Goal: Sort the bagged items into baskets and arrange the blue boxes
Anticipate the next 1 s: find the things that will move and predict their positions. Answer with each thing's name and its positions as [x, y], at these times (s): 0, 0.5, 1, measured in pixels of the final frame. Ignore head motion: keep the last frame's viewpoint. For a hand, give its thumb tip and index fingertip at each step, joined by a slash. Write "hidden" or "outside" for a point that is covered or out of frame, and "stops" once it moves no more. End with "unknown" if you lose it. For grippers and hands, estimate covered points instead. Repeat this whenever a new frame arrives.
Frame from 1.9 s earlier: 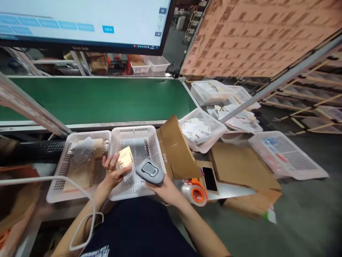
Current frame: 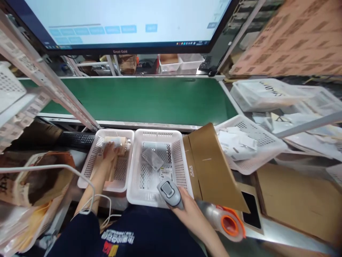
gray handheld barcode scanner: [170, 193] [158, 177] [196, 197]
clear plastic bagged item: [111, 145] [123, 154] [158, 169]
left hand: [117, 148]/[114, 144] [121, 160]/[127, 157] [117, 158]/[102, 152]
right hand: [170, 201]/[170, 197] [154, 188]/[156, 180] [187, 204]/[186, 198]

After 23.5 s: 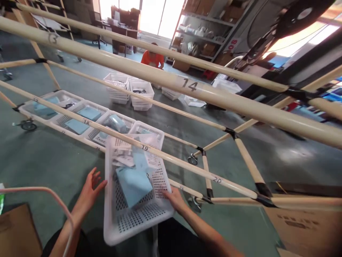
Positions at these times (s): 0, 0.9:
white perforated basket with blue boxes: [136, 187] [103, 209]
left hand: [106, 179]/[97, 169] [90, 218]/[89, 205]

